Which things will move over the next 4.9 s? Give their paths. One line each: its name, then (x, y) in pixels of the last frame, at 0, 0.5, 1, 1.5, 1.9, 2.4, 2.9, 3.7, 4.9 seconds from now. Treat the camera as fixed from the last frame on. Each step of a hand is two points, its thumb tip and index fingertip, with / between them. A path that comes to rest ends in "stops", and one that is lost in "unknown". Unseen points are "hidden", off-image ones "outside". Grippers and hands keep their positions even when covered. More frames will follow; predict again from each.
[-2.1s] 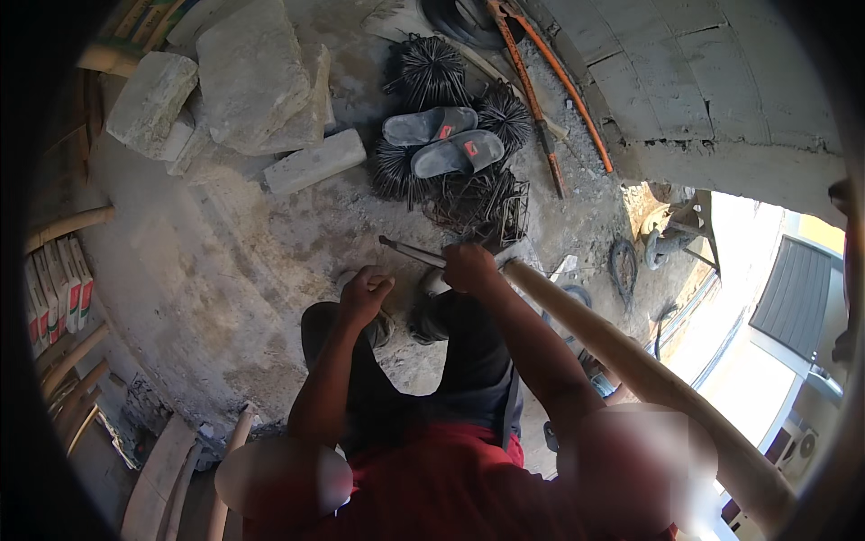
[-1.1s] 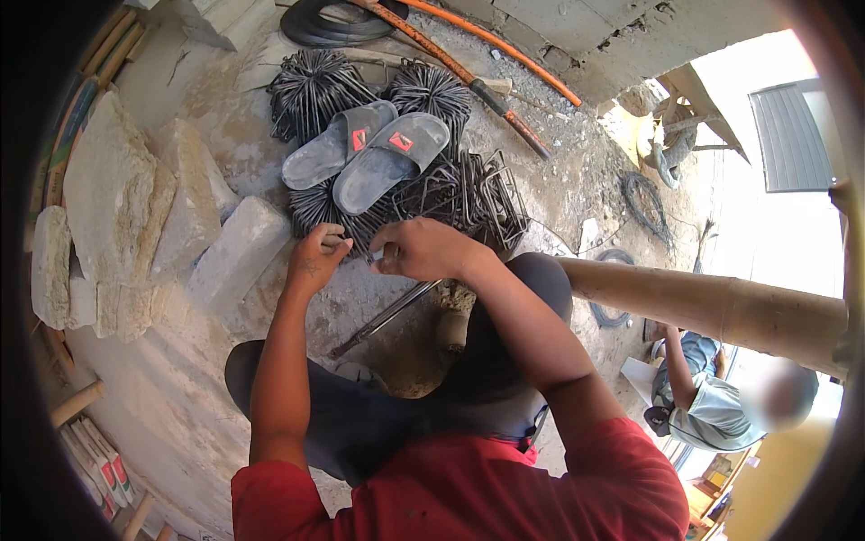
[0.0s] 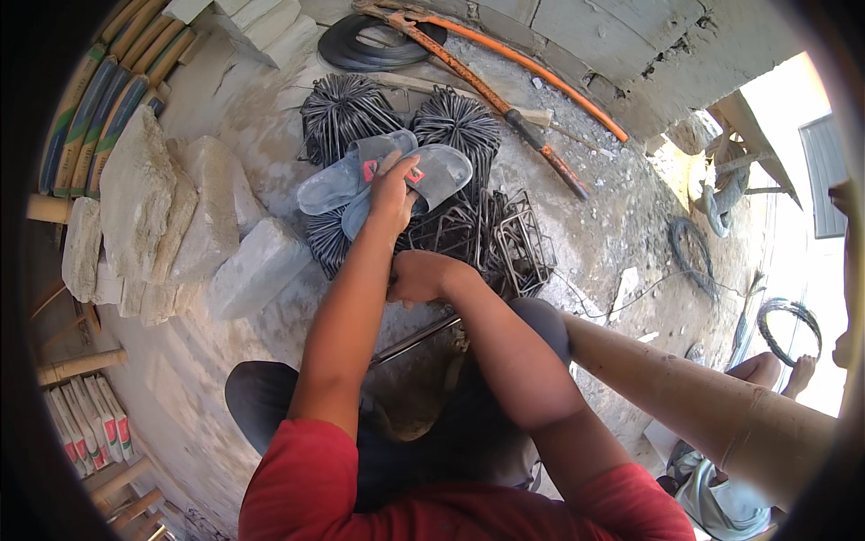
grey slide sandal: (351, 173) (350, 173) (343, 168) (341, 167) (231, 139) (93, 246) (107, 266) stops
grey slide sandal: (412, 187) (424, 196) (418, 181) (414, 175) (344, 101) (114, 156) (277, 177) stops
bunch of grey steel stirrups: hidden hidden hidden hidden hidden (515, 248) (513, 247) (514, 247) (532, 221)
left hand: (414, 158)/(405, 155) (403, 174)/(390, 162) (398, 170)/(370, 158) (390, 172)/(363, 159) (273, 117)/(268, 98) (210, 237)/(213, 229) (291, 240)/(294, 236) (390, 241)/(385, 241) (381, 259)/(380, 258)
right hand: (390, 299)/(402, 296) (391, 299)/(405, 294) (391, 292)/(410, 293) (392, 286)/(410, 285) (389, 290)/(408, 289) (501, 172)/(523, 164) (496, 221)/(516, 231) (514, 205)/(522, 225) (572, 187)/(568, 189)

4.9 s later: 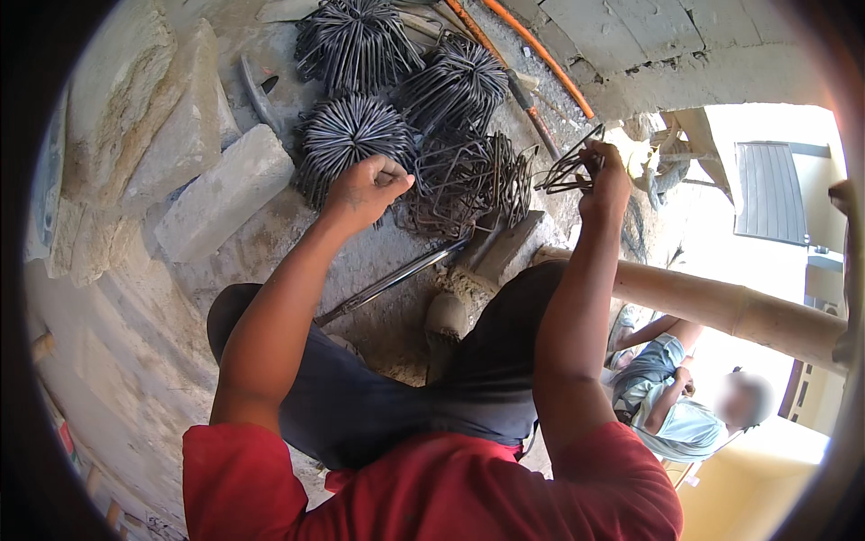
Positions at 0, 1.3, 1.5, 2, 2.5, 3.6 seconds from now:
bunch of grey steel stirrups: (573, 165) (536, 151) (521, 146) (409, 204) (423, 199) (418, 195)
left hand: (411, 181)/(399, 181) (365, 115)/(367, 124) (329, 114)/(336, 134) (394, 185)/(395, 205) (403, 195)/(409, 200) (415, 197)/(417, 193)

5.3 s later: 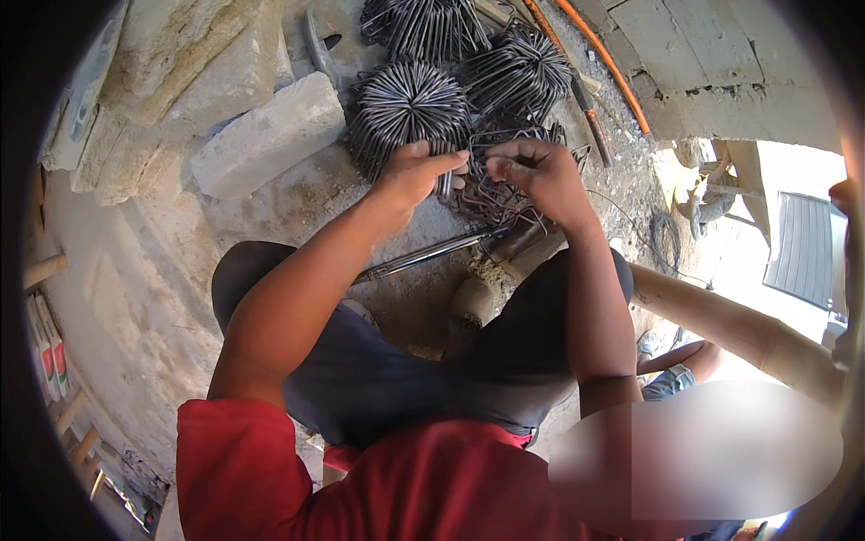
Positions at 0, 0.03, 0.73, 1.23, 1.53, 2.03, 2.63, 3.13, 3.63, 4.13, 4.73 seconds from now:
bunch of grey steel stirrups: (453, 170) (444, 169) (401, 158) (370, 165) (360, 175) (372, 172) (402, 162) (368, 176) (388, 149) (379, 151) (434, 144)
bunch of rusty steel stirrups: hidden hidden hidden hidden hidden hidden hidden (477, 187) (493, 185) (600, 125) (488, 143)
left hand: (466, 154)/(464, 159) (465, 151)/(463, 156) (414, 116)/(419, 120) (385, 130)/(389, 136) (376, 138)/(382, 144) (386, 135)/(392, 142) (421, 128)/(421, 136) (380, 141)/(385, 147) (400, 115)/(407, 123) (394, 117)/(398, 127) (462, 144)/(462, 140)
right hand: (501, 163)/(497, 156) (513, 156)/(509, 150) (533, 217)/(545, 209) (512, 190)/(525, 196) (510, 175)/(533, 193) (535, 165)/(575, 184) (523, 154)/(527, 156) (452, 210)/(478, 199) (485, 180)/(487, 185) (711, 145)/(680, 168) (507, 152)/(493, 144)

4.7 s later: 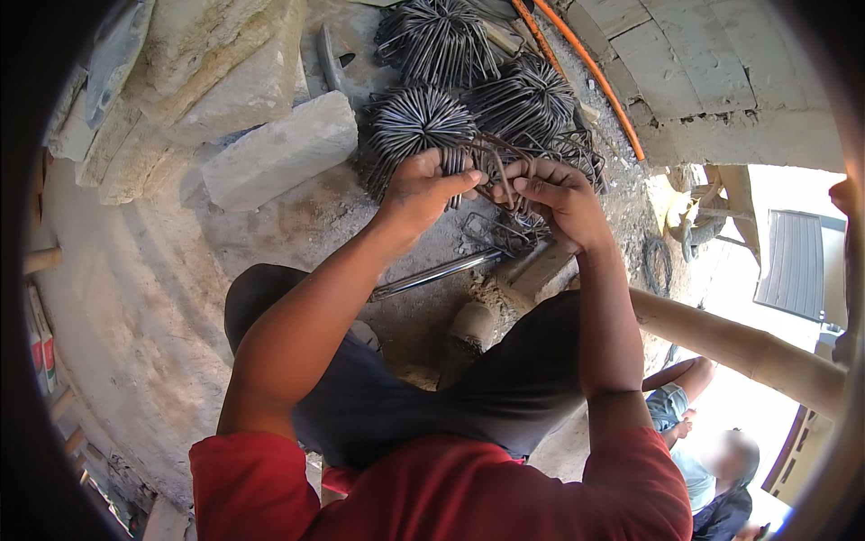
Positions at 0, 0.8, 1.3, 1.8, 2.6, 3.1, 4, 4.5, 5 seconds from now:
bunch of grey steel stirrups: (453, 172) (442, 157) (448, 166) (465, 177) (451, 183) (451, 186) (462, 181) (460, 187) (460, 189)
bunch of rusty steel stirrups: (503, 173) (498, 166) (506, 161) (489, 185) (494, 189) (475, 192) stops
left hand: (480, 173)/(479, 170) (438, 125)/(442, 126) (466, 152)/(466, 145) (500, 196)/(489, 166) (475, 182)/(467, 169) (470, 182)/(461, 172) (472, 188)/(477, 167) (469, 197)/(476, 179) (463, 195)/(472, 182)
right hand: (521, 183)/(507, 174) (518, 170)/(511, 164) (521, 156)/(514, 163) (494, 172)/(500, 178) (499, 172)/(499, 178) (485, 179)/(484, 180) (489, 169)/(493, 177) (478, 182)/(484, 190) (484, 176)/(488, 183)

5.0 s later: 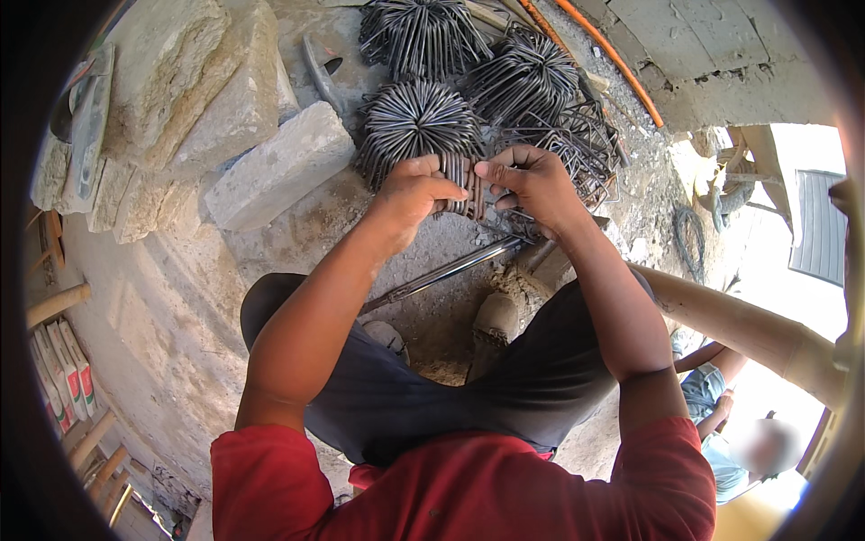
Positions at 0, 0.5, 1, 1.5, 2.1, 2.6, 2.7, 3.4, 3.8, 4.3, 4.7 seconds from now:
bunch of grey steel stirrups: (456, 184) (460, 181) (455, 174) (438, 174) (435, 172) (483, 209) (491, 216) (439, 172) (448, 178) (438, 173) (446, 178)
bunch of rusty steel stirrups: (476, 188) (477, 186) (488, 180) (485, 173) (491, 167) (514, 162) (517, 161) (491, 181) (483, 178) stops
left hand: (459, 191)/(469, 174) (463, 195)/(471, 169) (471, 190)/(473, 160) (449, 162)/(451, 145) (450, 190)/(457, 164) (497, 247)/(505, 211) (508, 252)/(510, 220) (461, 164)/(464, 157) (464, 171)/(467, 163) (451, 164)/(454, 156) (458, 170)/(463, 160)
right hand: (477, 168)/(484, 174) (476, 158)/(463, 182) (484, 158)/(472, 162) (470, 181)/(466, 174) (500, 141)/(492, 147) (532, 124)/(525, 137) (536, 122)/(530, 135) (486, 160)/(473, 169) (476, 169)/(467, 168) (475, 174)/(466, 173) (468, 179)/(464, 178)

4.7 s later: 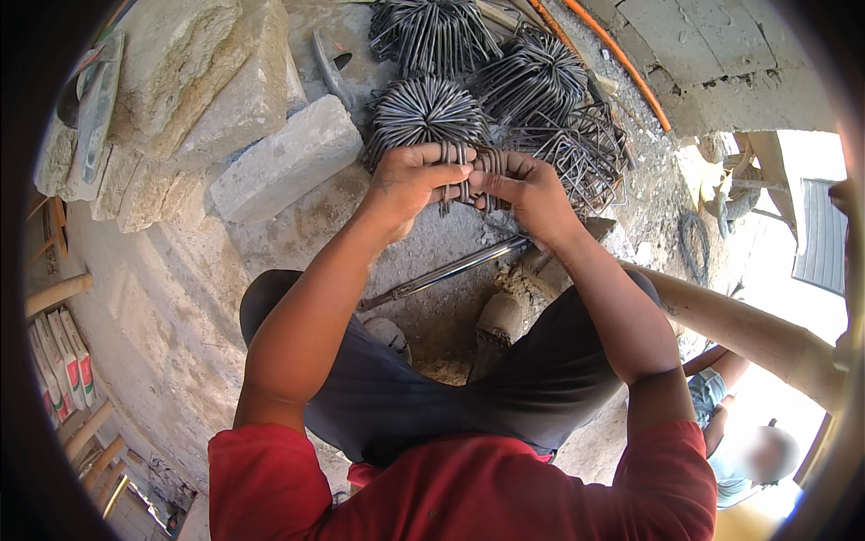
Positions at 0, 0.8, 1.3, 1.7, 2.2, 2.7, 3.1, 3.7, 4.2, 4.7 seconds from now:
bunch of grey steel stirrups: (454, 174) (462, 180) (474, 180) (434, 163) (429, 165) (426, 172) (442, 183) (431, 177) (440, 167) (438, 162)
bunch of rusty steel stirrups: (492, 180) (497, 184) (507, 181) (479, 179) (471, 187) (472, 199) (502, 163) (500, 160) (525, 154) (534, 150)
left hand: (466, 166)/(471, 157) (473, 190)/(479, 176) (481, 207)/(484, 191) (423, 122)/(437, 137) (424, 117)/(433, 137) (434, 136)/(436, 147) (450, 185)/(450, 190) (439, 147)/(438, 159) (444, 143)/(457, 145) (440, 146)/(459, 137)
right hand: (476, 175)/(472, 174) (493, 155)/(480, 167) (493, 159)/(488, 164) (476, 198)/(476, 193) (475, 207)/(474, 201) (470, 210)/(471, 209) (492, 165)/(490, 160) (494, 175)/(505, 167) (528, 148)/(531, 149) (529, 146)/(529, 144)

